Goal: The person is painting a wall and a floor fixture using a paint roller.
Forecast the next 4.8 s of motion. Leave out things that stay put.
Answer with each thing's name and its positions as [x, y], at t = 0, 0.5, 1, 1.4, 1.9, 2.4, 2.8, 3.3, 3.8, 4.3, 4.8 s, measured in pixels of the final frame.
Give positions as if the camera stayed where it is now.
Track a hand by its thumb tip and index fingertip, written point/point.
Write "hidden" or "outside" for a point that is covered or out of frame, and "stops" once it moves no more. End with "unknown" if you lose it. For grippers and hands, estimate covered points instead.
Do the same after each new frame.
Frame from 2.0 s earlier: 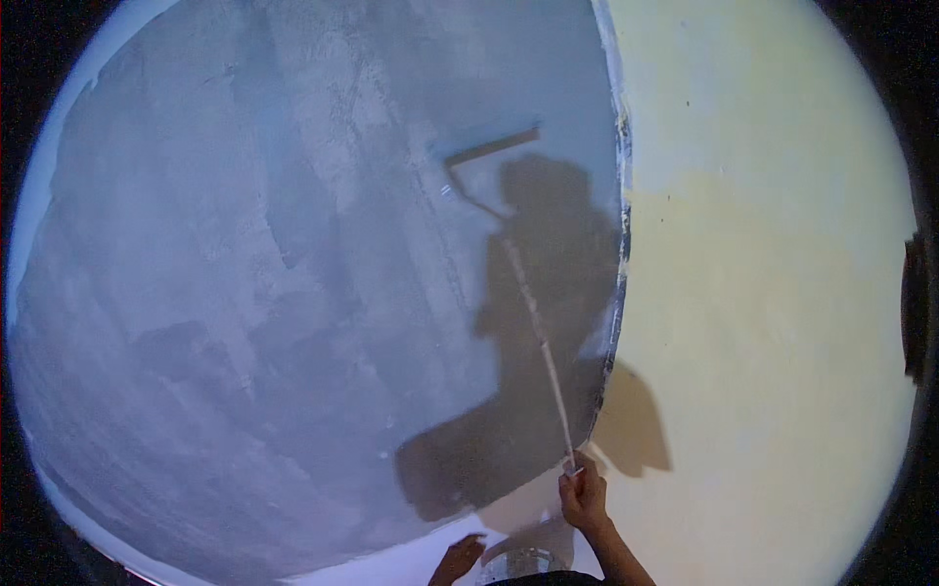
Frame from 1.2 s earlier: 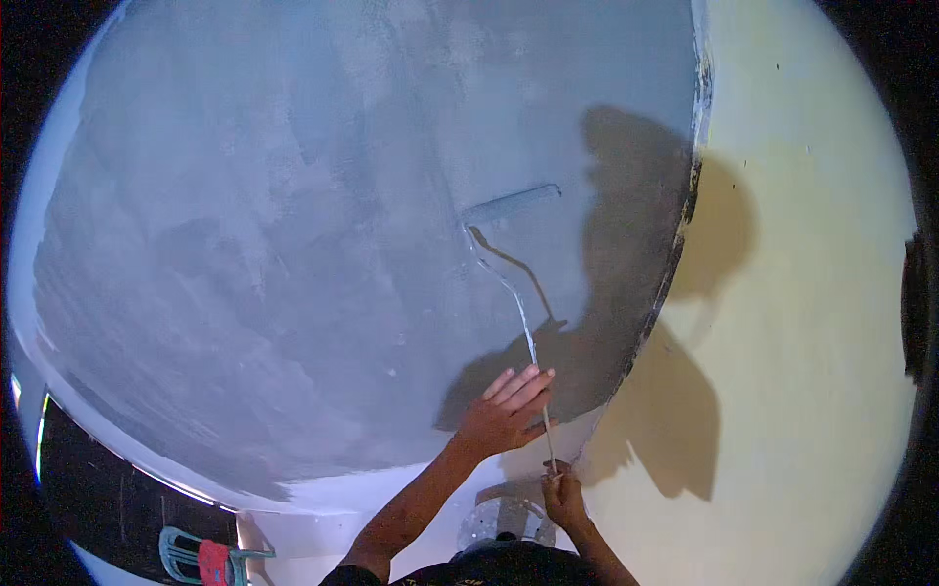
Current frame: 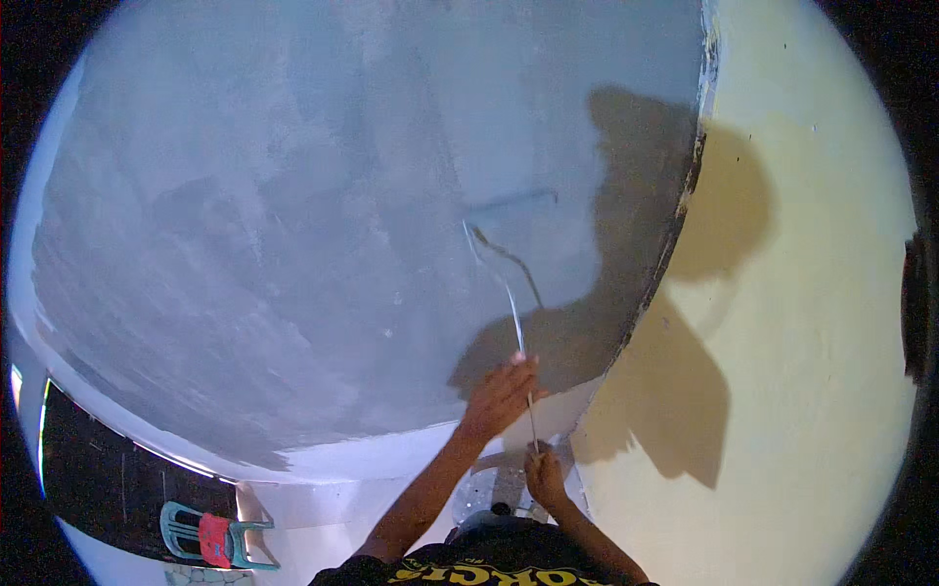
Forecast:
long paint roller with orange handle: [518, 330] [502, 259] [502, 264] [504, 331] [499, 311] [508, 347] [514, 379] [552, 348] [555, 316] [564, 290] [557, 342]
left hand: [541, 393]/[534, 376] [534, 337]/[520, 315] [533, 337]/[522, 319] [527, 389]/[519, 374] [523, 377]/[515, 365] [526, 404]/[519, 394] [532, 424]/[525, 415] [570, 405]/[563, 393] [575, 382]/[571, 364] [583, 356]/[576, 338] [569, 402]/[568, 386]
right hand: [526, 457]/[535, 443] [520, 423]/[529, 407] [522, 432]/[530, 415] [518, 457]/[526, 444] [512, 445]/[519, 433] [511, 467]/[518, 455] [522, 480]/[526, 471] [553, 465]/[560, 453] [558, 448]/[563, 434] [556, 438]/[563, 425] [554, 468]/[562, 457]

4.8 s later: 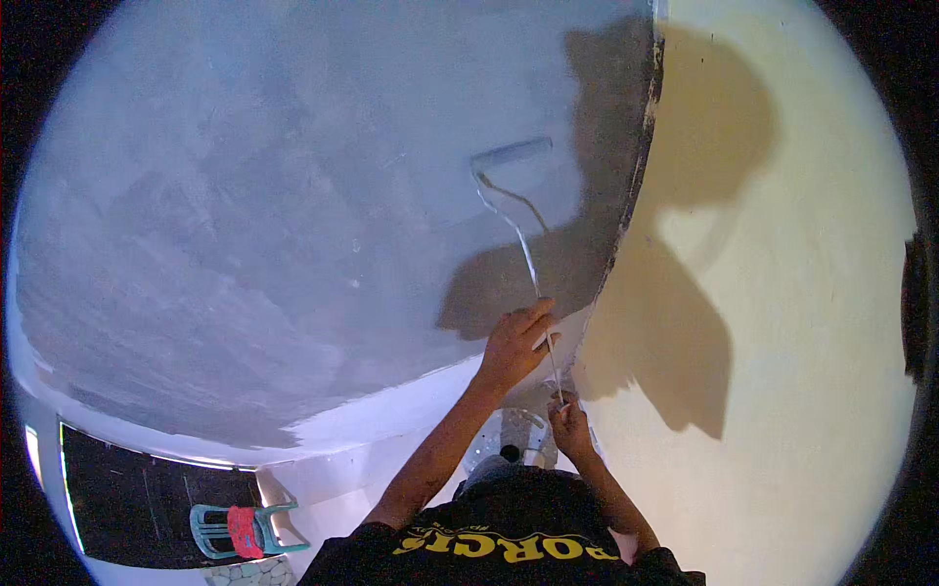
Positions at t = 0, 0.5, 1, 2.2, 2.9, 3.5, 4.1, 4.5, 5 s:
long paint roller with orange handle: [533, 274] [532, 185] [523, 119] outside outside outside outside [494, 41] outside
left hand: [552, 335]/[548, 319] [561, 259]/[545, 238] [569, 180]/[544, 141] [554, 33]/outside outside unknown
right hand: [548, 406]/[556, 394] [551, 364]/[562, 341] [575, 355]/[596, 309] [582, 268]/[620, 187] [574, 302]/[610, 183] [585, 172]/[577, 52] [586, 100]/[562, 13] [540, 325]/[557, 234] [594, 133]/[587, 69]

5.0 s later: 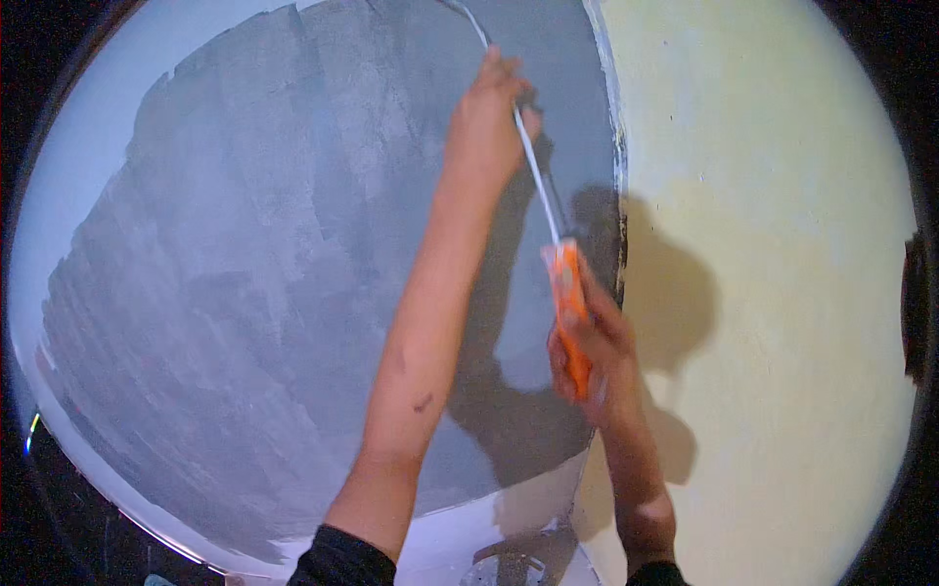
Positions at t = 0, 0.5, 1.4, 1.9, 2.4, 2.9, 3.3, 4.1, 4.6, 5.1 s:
long paint roller with orange handle: [530, 154] [518, 54] [536, 133] [544, 152] [550, 320] [552, 383] [597, 193] [610, 206] [610, 142] [621, 338]
left hand: [528, 111]/[527, 85] [517, 26]/[510, 3] [530, 80]/[522, 60] [537, 104]/[536, 88] [553, 341]/[560, 316] [566, 434]/[568, 414] [599, 207]/[597, 179] [596, 208]/[610, 177] [623, 329]/[650, 283] [466, 558]/[469, 556]
right hand: [566, 309]/[565, 265] [576, 180]/[562, 148] [582, 267]/[573, 222] [589, 292]/[583, 248] [566, 474]/[559, 443] [560, 513]/[567, 489] [623, 349]/[630, 315] [630, 336]/[623, 316] [652, 259]/[642, 244] [606, 456]/[597, 449]

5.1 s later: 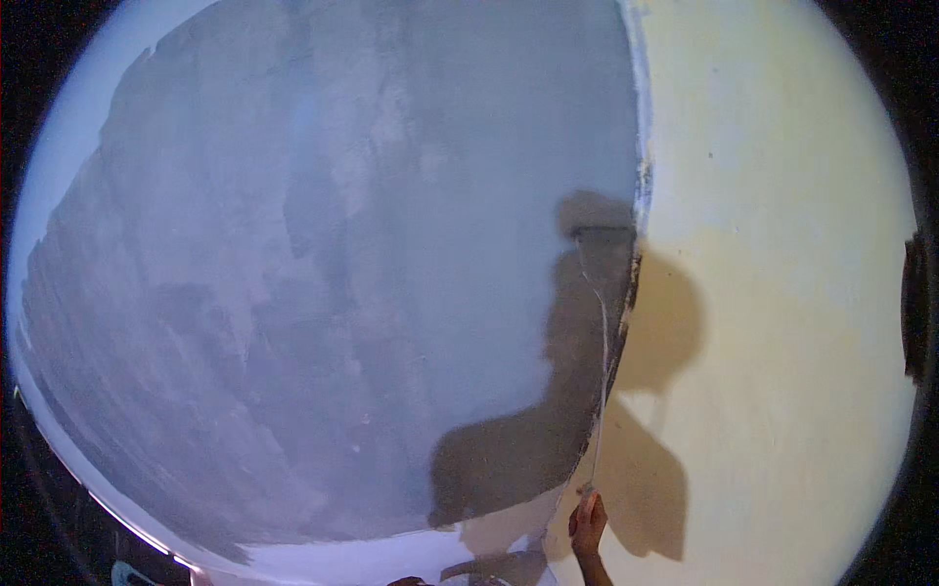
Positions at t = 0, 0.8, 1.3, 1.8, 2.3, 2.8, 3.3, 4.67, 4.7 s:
long paint roller with orange handle: [605, 374] [450, 304] [467, 326] [468, 301] [494, 314] [471, 250] [444, 174] [450, 336] [455, 346]
left hand: [432, 585]/[436, 582] [464, 419]/[465, 339] [468, 428]/[470, 358] [474, 407]/[474, 335] [467, 487]/[461, 441] [437, 581]/[438, 564] outside/[383, 582] [411, 455]/[406, 407] [415, 437]/[411, 387]
right hand: [581, 495]/[573, 486] [477, 491]/[480, 478] [484, 499]/[488, 485] [482, 481]/[487, 466] [495, 485]/[512, 470] [479, 450]/[490, 435] [460, 364]/[477, 349] [451, 506]/[467, 484] [450, 512]/[466, 492]

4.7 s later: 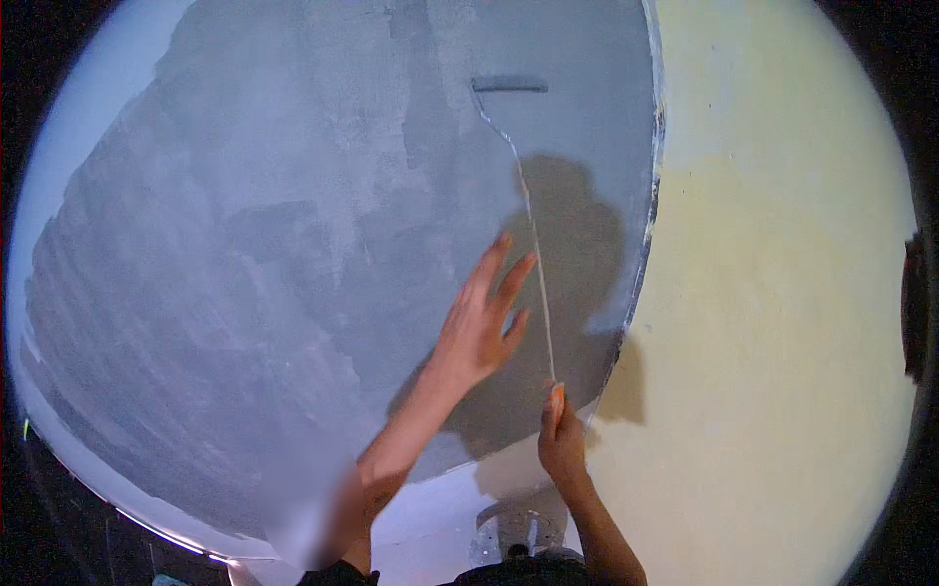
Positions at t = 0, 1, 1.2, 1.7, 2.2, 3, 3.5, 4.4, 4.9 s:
long paint roller with orange handle: [538, 252] [543, 242] [546, 215] [547, 227] [521, 257] [506, 246] [506, 286] [494, 234] [493, 175]
left hand: [526, 323]/[530, 272] [564, 300]/[558, 245] [566, 275]/[559, 218] [570, 286]/[566, 226] [560, 321]/[551, 264] [536, 306]/[531, 254] [534, 347]/[532, 303] [530, 300]/[521, 248] [526, 223]/[510, 162]
right hand: [550, 399]/[554, 384] [565, 391]/[568, 388] [571, 374]/[573, 374] [575, 395]/[567, 380] [552, 430]/[548, 428] [535, 414]/[536, 403] [534, 436]/[537, 426] [531, 402]/[533, 392] [529, 350]/[528, 332]

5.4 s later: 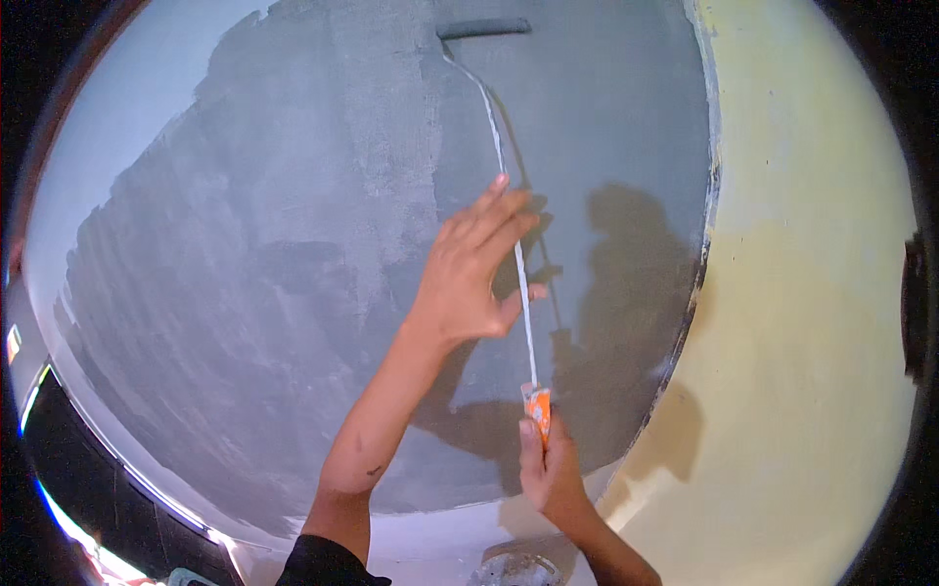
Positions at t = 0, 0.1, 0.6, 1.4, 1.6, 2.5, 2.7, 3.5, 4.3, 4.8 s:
long paint roller with orange handle: [515, 227] [513, 187] [501, 181] [515, 167] [529, 144] [548, 110] [555, 139] [589, 154] [602, 55] [601, 14]
left hand: [544, 284]/[535, 216] [545, 240]/[534, 168] [525, 193]/[515, 123] [538, 171]/[525, 101] [546, 153]/[534, 87] [562, 116]/[549, 62] [564, 133]/[552, 76] [597, 159]/[591, 104] [599, 63]/[590, 17] [602, 27]/outside
right hand: [526, 421]/[531, 398] [530, 390]/[533, 368] [510, 374]/[506, 328] [534, 362]/[522, 318] [549, 331]/[534, 290] [578, 272]/[565, 231] [575, 297]/[569, 253] [600, 301]/[597, 262] [632, 190]/[619, 156] [646, 131]/[627, 102]

